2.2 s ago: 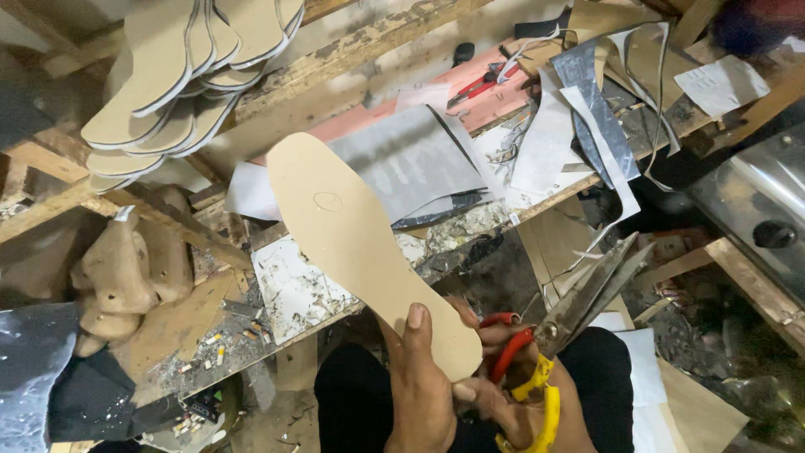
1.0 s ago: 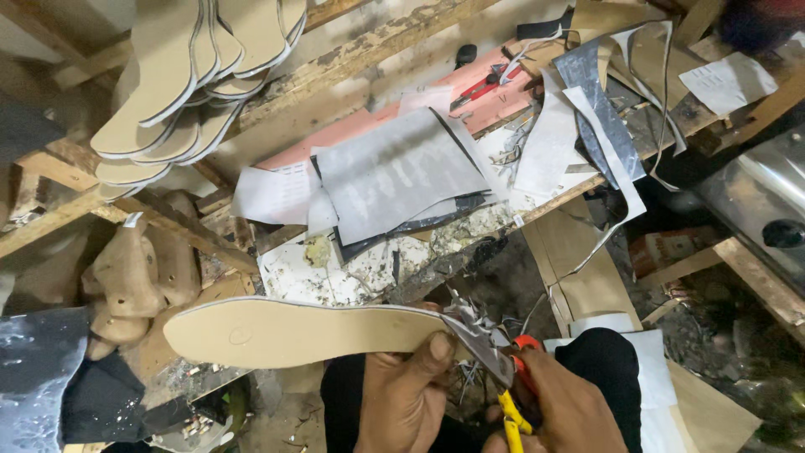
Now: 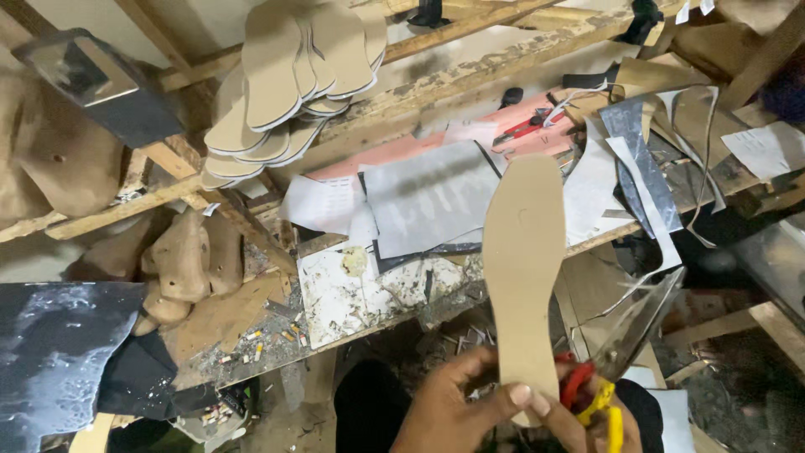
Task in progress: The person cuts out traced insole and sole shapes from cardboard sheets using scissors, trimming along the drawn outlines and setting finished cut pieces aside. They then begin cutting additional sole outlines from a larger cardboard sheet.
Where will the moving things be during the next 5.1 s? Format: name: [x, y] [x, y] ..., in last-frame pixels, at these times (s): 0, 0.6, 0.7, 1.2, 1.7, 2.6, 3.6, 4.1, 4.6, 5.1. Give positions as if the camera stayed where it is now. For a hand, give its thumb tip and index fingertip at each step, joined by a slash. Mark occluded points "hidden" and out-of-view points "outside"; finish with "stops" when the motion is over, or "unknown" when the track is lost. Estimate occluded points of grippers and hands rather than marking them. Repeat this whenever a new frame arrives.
cut tan insole: [523, 279] [277, 55] [280, 68] stops
scissors with red and yellow handles: [605, 374] [605, 355] [566, 371] [531, 392] [596, 385] [525, 285] [670, 280] [537, 218] [589, 278] [632, 361]
large cardboard sheet with traced sole outlines: [428, 198] [428, 198] [428, 198] [428, 198] [440, 196] [422, 174] [270, 259] [76, 274] [438, 290] [444, 263]
white sheet: hidden hidden hidden hidden hidden [456, 215] [549, 258] [435, 205] [327, 227] [327, 227]
left hand: [515, 368]/[518, 348] [281, 122]/[218, 95] [350, 202]/[289, 161] [455, 303]/[457, 287] [416, 257]/[383, 223] [357, 249]/[354, 238] [119, 365]/[126, 351] [31, 428]/[41, 415] [379, 378]/[372, 349] [426, 313]/[409, 285]
right hand: [539, 398]/[546, 366] [567, 383]/[584, 365] [548, 398]/[567, 367] [524, 428]/[528, 404] [570, 401]/[582, 404] [511, 304]/[491, 300] [595, 293]/[608, 265] [485, 220]/[493, 218] [565, 325]/[545, 302] [605, 402]/[620, 369]

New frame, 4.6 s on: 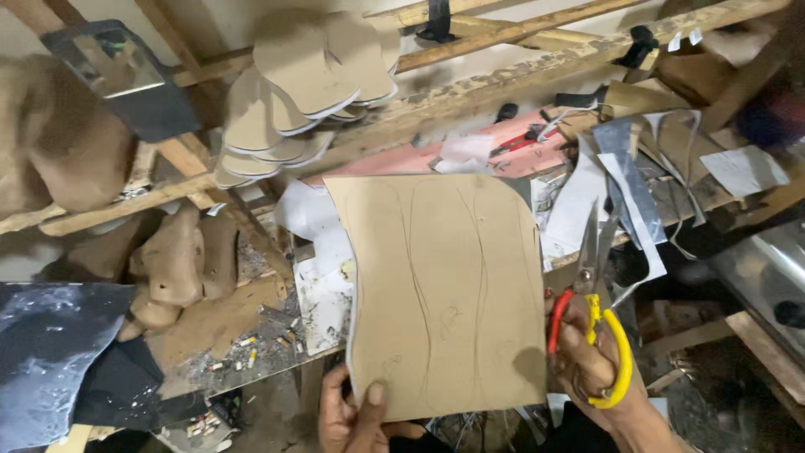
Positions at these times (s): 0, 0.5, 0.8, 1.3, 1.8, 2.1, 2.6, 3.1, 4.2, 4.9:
scissors with red and yellow handles: [586, 287] [622, 369] [510, 447] [529, 421] [535, 431] [508, 431] [522, 433] [522, 424] [533, 418] [518, 386]
large cardboard sheet with traced sole outlines: [444, 296] [454, 268] [467, 252] [449, 235] [451, 241] [469, 229] [478, 235] [480, 244] [526, 273] [547, 281]
left hand: [381, 385]/[371, 356] [432, 319]/[412, 292] [443, 321]/[423, 291] [436, 326]/[412, 292] [435, 335]/[410, 301] [463, 330]/[447, 305] [473, 344]/[448, 318] [479, 351]/[456, 323] [487, 360]/[461, 311] [481, 339]/[468, 310]
right hand: [564, 333]/[543, 310] [597, 409]/[611, 377] outside/[489, 444] [531, 409]/[506, 414] outside/[511, 416] outside/[484, 435] [513, 439]/[499, 430] [513, 452]/[501, 423] [529, 452]/[525, 435] [498, 421]/[479, 380]

